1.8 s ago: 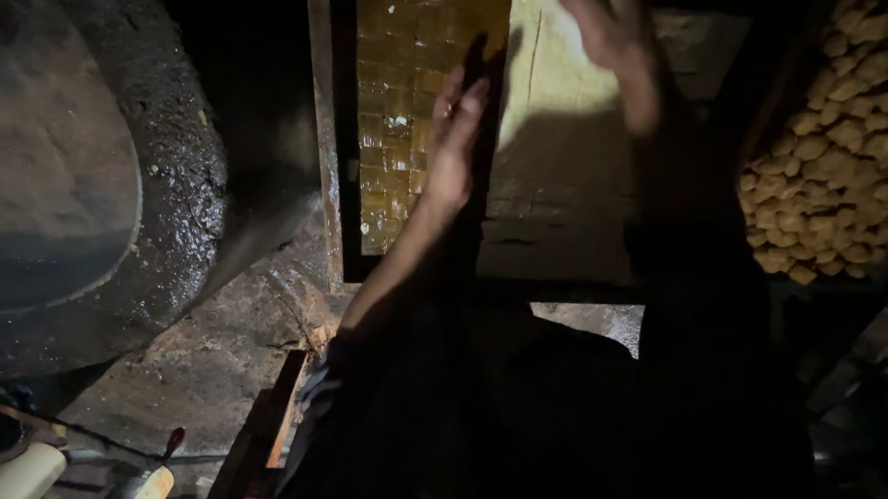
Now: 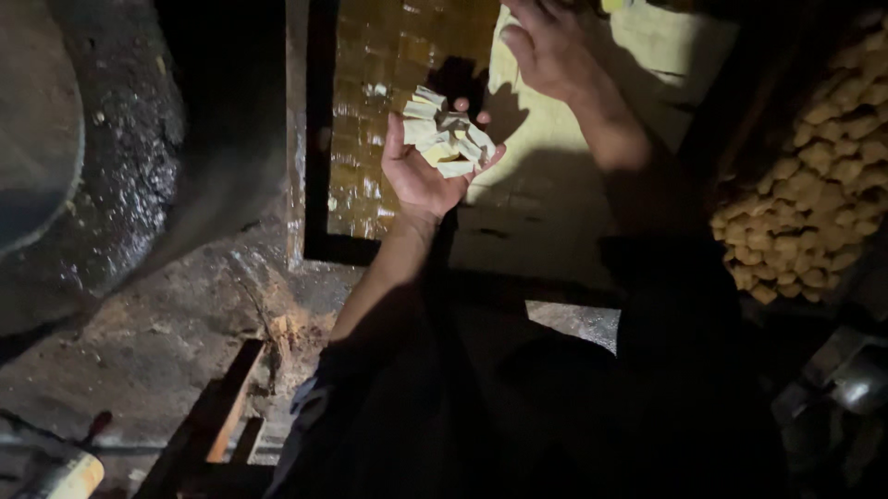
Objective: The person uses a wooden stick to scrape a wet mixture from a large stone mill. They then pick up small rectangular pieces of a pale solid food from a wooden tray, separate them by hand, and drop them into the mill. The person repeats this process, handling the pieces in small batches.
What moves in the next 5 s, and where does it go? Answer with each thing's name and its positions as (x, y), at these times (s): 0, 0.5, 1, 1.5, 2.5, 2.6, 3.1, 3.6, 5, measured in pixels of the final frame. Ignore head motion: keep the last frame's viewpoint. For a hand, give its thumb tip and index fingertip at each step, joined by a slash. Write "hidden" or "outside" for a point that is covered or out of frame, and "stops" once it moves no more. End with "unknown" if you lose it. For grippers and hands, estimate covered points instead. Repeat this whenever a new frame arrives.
handful of pale tofu pieces: (445, 134) (440, 132) (443, 115) (421, 133) (366, 118) (347, 109) (136, 51) hidden hidden
left hand: (387, 113)/(440, 93) (381, 114)/(437, 93) (386, 90)/(440, 77) (372, 105)/(408, 81) (318, 90)/(351, 57) (301, 87)/(327, 44) (67, 66)/(81, 9) outside (458, 84)/(462, 55)
right hand: (513, 30)/(511, 8) (510, 6)/outside outside (419, 187)/(414, 120) (385, 134)/(370, 80) (363, 141)/(347, 76) (467, 25)/outside outside outside

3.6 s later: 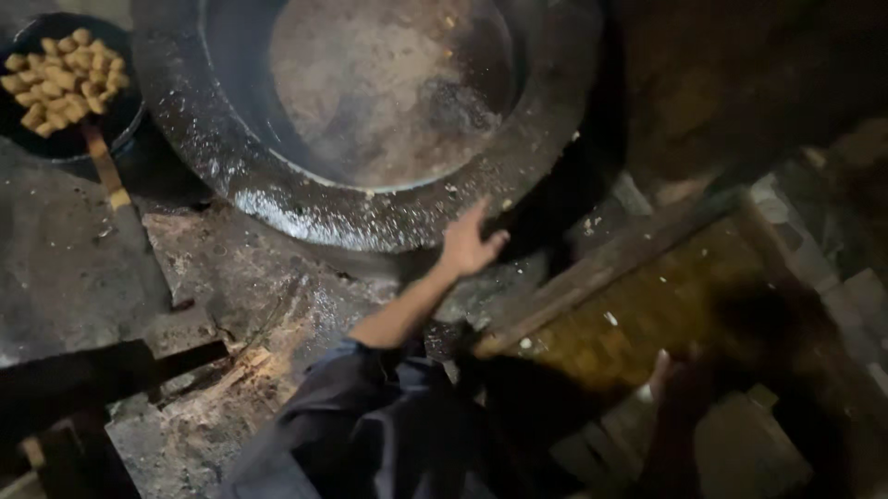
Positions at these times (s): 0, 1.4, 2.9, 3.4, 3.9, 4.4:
handful of pale tofu pieces: hidden (593, 350) (587, 343) (608, 357) (614, 374) (578, 351)
left hand: (502, 236)/(486, 195) (529, 390)/(542, 375) (555, 352)/(557, 340) (603, 331)/(623, 345) (596, 330)/(615, 350) (568, 314)/(597, 321)
right hand: (657, 345)/(684, 334) (591, 345)/(605, 332) (574, 350)/(595, 332) (592, 363)/(624, 351) (582, 373)/(629, 360) (603, 364)/(617, 352)

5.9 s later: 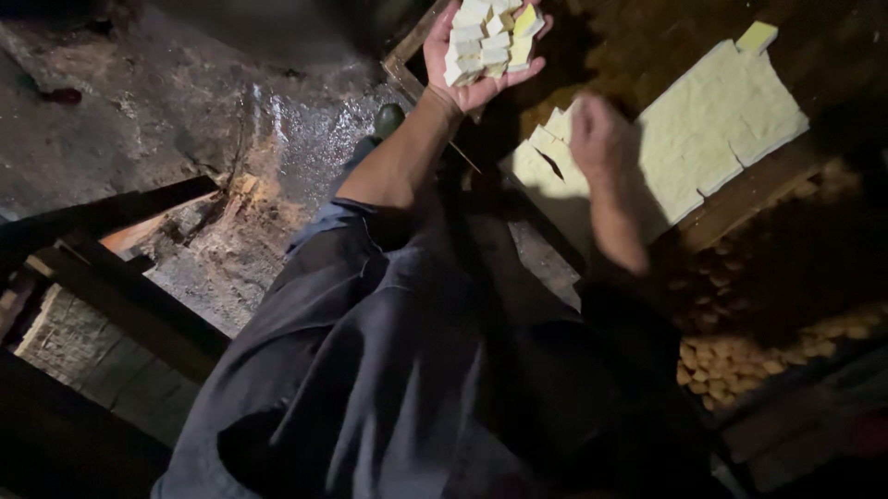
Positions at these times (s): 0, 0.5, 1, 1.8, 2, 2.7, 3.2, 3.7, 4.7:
handful of pale tofu pieces: (488, 37) (494, 30) (500, 43) (499, 36) (488, 28) outside outside hidden hidden
handful of pale tofu pieces: (547, 150) (548, 152) (553, 157) (545, 149) (549, 148) outside outside outside outside
left hand: outside outside (465, 3)/outside (468, 0)/outside outside outside outside outside outside
right hand: (571, 106)/(574, 91) (552, 143)/(559, 116) (557, 136)/(566, 117) (536, 164)/(556, 137) (544, 166)/(559, 141) outside outside outside outside

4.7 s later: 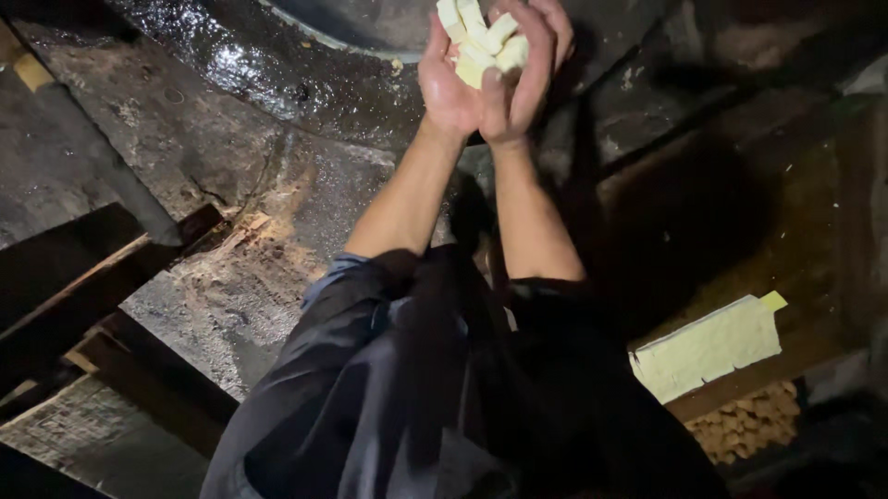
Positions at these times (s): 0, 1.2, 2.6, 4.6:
handful of pale tofu pieces: hidden (553, 281) (517, 215) (555, 217)
left hand: (432, 22)/(481, 11) (536, 297)/(550, 251) (504, 200)/(524, 213) (541, 212)/(561, 209)
right hand: (488, 70)/(520, 4) (558, 279)/(568, 259) (568, 265)/(562, 256) (582, 213)/(585, 202)

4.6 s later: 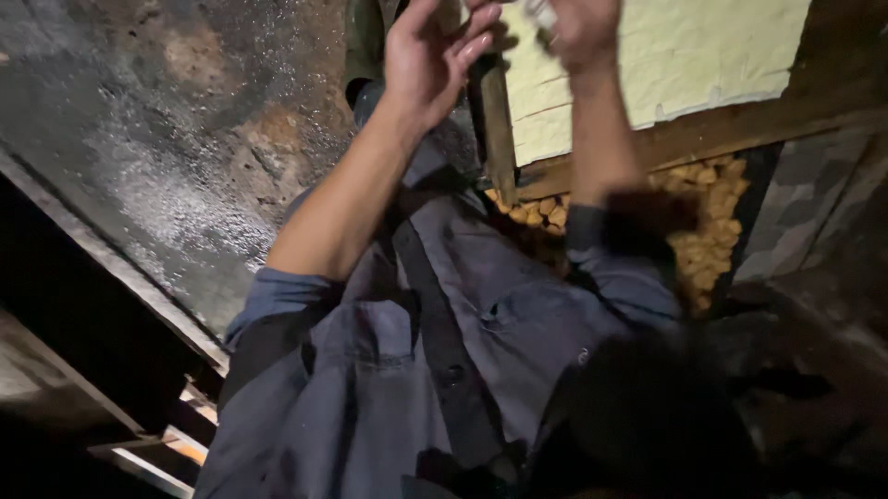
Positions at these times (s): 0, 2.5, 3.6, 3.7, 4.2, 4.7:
handful of pale tofu pieces: (452, 11) (507, 47) outside outside outside outside
right hand: (495, 12)/outside outside (530, 50)/(660, 4) (512, 44)/outside (629, 2)/outside outside

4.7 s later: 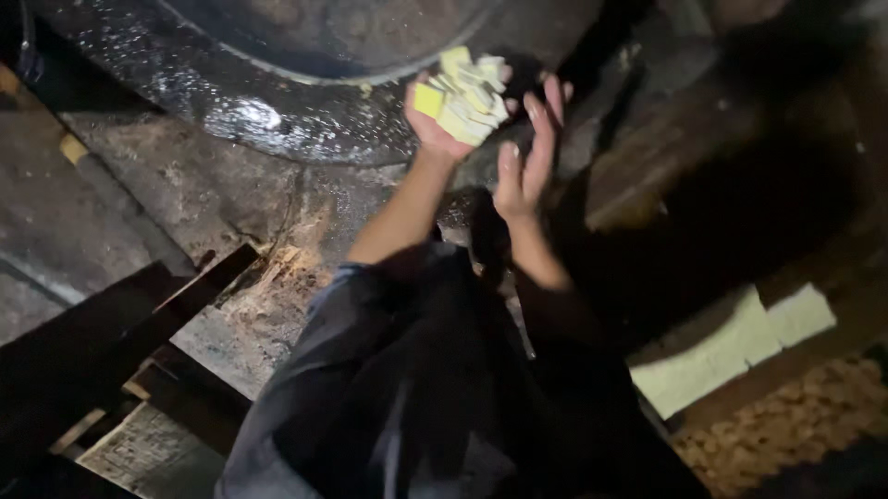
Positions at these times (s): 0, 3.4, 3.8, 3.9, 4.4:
handful of pale tofu pieces: hidden (569, 204) (599, 208) (580, 217) (505, 205)
left hand: (423, 74)/(465, 53) (533, 220)/(510, 188) (527, 207)/(512, 184) (523, 203)/(512, 180) (469, 193)/(496, 181)
right hand: (511, 146)/(529, 106) (553, 210)/(573, 176) (562, 195)/(579, 181) (553, 200)/(561, 183) (493, 227)/(523, 189)

